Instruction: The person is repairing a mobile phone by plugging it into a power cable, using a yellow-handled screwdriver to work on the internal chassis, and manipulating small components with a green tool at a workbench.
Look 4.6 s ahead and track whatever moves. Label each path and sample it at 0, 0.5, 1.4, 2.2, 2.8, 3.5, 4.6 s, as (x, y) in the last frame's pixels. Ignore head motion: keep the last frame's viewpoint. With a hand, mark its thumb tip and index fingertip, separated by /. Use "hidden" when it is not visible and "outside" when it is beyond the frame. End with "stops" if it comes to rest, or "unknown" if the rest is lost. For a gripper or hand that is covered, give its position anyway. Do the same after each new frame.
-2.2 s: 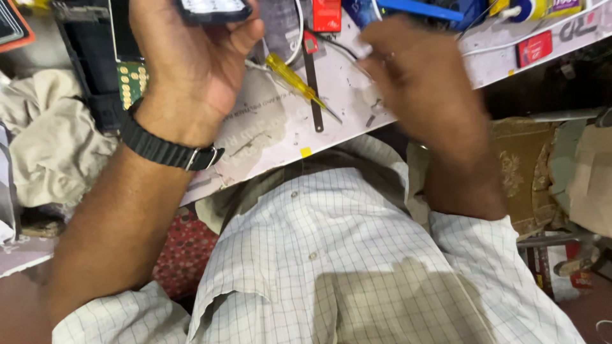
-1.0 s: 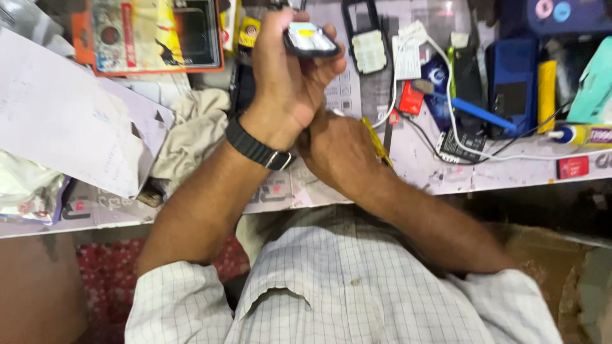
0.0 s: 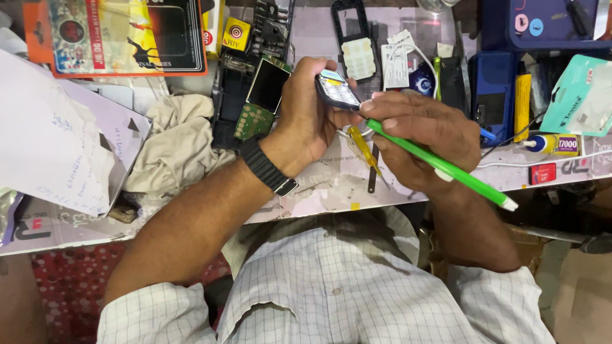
green utility knife: (435, 162) (438, 149) (432, 148) (428, 149) (430, 146) (428, 150) (432, 154)
left hand: (320, 59)/(337, 65) (322, 60)/(339, 67) (321, 60)/(339, 66) (320, 62)/(338, 68) (319, 64)/(337, 66) (318, 63)/(338, 70) (325, 62)/(343, 78)
right hand: (375, 132)/(391, 121) (364, 123)/(385, 114) (360, 122)/(380, 114) (356, 124)/(375, 114) (354, 122)/(370, 113) (356, 124)/(376, 114) (360, 119)/(384, 113)

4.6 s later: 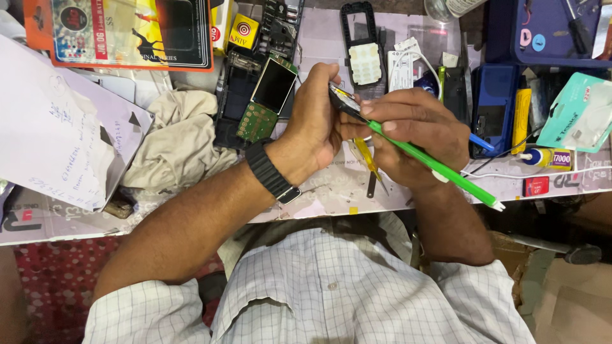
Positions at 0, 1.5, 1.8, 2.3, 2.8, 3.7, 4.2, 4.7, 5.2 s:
black keypad phone without front cover: (346, 100) (346, 105) (356, 117) (340, 145) (323, 167) (321, 171) (291, 150) (288, 140) (306, 156)
green utility knife: (432, 163) (431, 175) (430, 188) (390, 200) (370, 218) (416, 230) (426, 209) (363, 188) (433, 201)
left hand: (331, 65)/(348, 83) (337, 73)/(362, 89) (346, 81)/(368, 97) (309, 117)/(337, 132) (327, 187)/(303, 138) (331, 161)/(318, 146) (312, 156)/(289, 132) (304, 148)/(294, 119) (327, 139)/(315, 130)
right hand: (366, 126)/(393, 122) (365, 134)/(390, 129) (378, 154)/(393, 136) (352, 160)/(372, 163) (336, 182)/(354, 187) (389, 212)/(389, 172) (374, 191)/(400, 152) (314, 183)/(347, 146) (403, 179)/(420, 148)

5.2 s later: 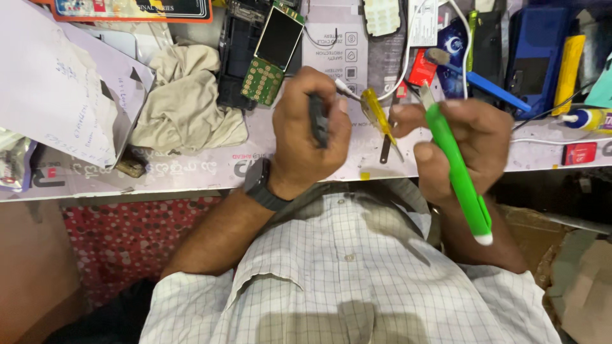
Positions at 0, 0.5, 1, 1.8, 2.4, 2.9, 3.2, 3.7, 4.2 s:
black keypad phone without front cover: (318, 120) (346, 144) (340, 146) (342, 142) (344, 136) (345, 139) stops
green utility knife: (456, 167) (461, 217) (464, 223) (431, 229) (439, 233) (443, 235) (442, 233) (445, 232) (449, 227)
left hand: (342, 103)/(327, 91) (362, 114)/(343, 106) (361, 112)/(335, 113) (355, 108)/(335, 109) (356, 107)/(337, 107) (356, 109)/(335, 108) (357, 109)/(336, 108) (356, 113)/(335, 107) (356, 115)/(335, 110)
right hand: (422, 144)/(443, 108) (405, 190)/(415, 155) (383, 178)/(391, 165) (367, 169)/(382, 165) (369, 157)/(380, 157) (369, 159)/(380, 160) (367, 162)/(380, 161) (359, 159)/(374, 160) (364, 163)/(375, 161)

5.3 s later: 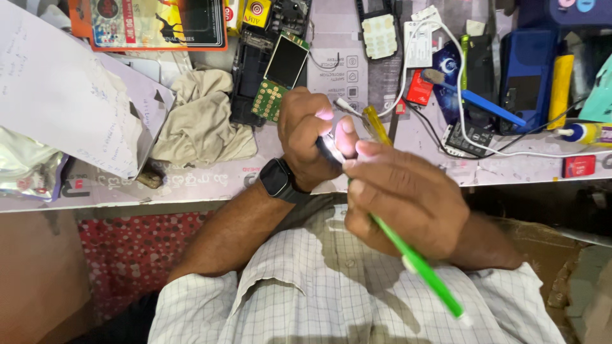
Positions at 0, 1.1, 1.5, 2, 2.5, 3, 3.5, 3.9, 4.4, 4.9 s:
green utility knife: (413, 256) (442, 231) (442, 214) (437, 213) (424, 224) (443, 213) (443, 213) (448, 208) stops
left hand: (352, 119)/(325, 120) (358, 124)/(318, 129) (355, 112)/(321, 113) (358, 109)/(323, 112) (358, 108)/(324, 109) (356, 107)/(326, 110) stops
right hand: (351, 193)/(360, 181) (364, 191)/(382, 182) (367, 175)/(382, 164) (364, 170)/(382, 159) (360, 162)/(374, 160) (362, 161)/(375, 156) (360, 162)/(372, 155) stops

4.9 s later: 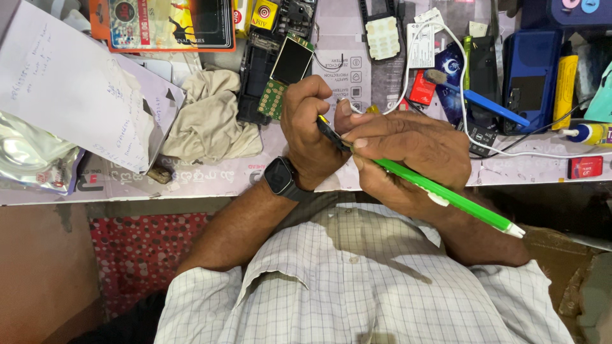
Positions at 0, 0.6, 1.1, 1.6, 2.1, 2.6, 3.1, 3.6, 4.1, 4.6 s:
black keypad phone without front cover: (332, 134) (330, 133) (331, 132) (331, 133) (331, 134) (331, 135) (331, 135) (335, 135) (324, 148) (324, 137)
green utility knife: (438, 192) (435, 189) (439, 190) (439, 191) (436, 198) (431, 201) (428, 201) (553, 217) (449, 29) outside
left hand: (348, 100)/(323, 103) (346, 99)/(321, 101) (347, 101)/(322, 103) (347, 101)/(322, 102) (347, 101)/(322, 104) (347, 101)/(322, 104) (348, 103)/(324, 105) (354, 105)/(328, 105) (357, 161)/(317, 128) (356, 179)/(323, 115)
right hand: (354, 153)/(364, 144) (357, 154)/(366, 144) (356, 154)/(368, 144) (357, 152)/(369, 142) (356, 155)/(369, 145) (353, 153)/(367, 146) (353, 152)/(364, 146) (441, 152)/(458, 137) (430, 46)/(456, 39) (368, 109)/(349, 76)

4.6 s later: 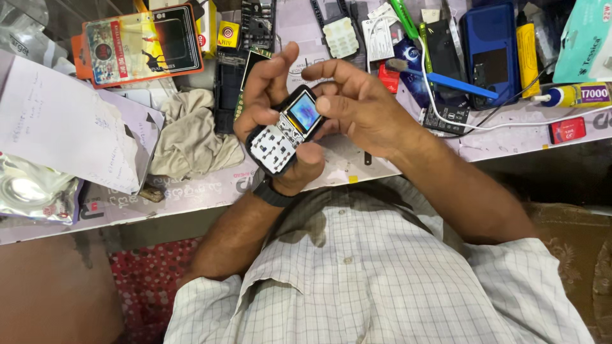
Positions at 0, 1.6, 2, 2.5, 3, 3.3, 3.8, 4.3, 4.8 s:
black keypad phone without front cover: (287, 131) hidden (303, 34) (300, 9) (315, 24) (316, 26) (314, 19) (306, 12) outside
white charging cable: (427, 91) (316, 110) (329, 96) (330, 41) (322, 30) (328, 27) (334, 35) (318, 25) (324, 23)
right hand: (325, 99)/(307, 73) (315, 121)/(323, 109) (334, 104)/(338, 92) (336, 62)/(340, 40) (332, 54)/(336, 34) (341, 48)/(342, 29) (340, 57)/(342, 34) (325, 50)/(330, 31) (329, 45)/(335, 30)

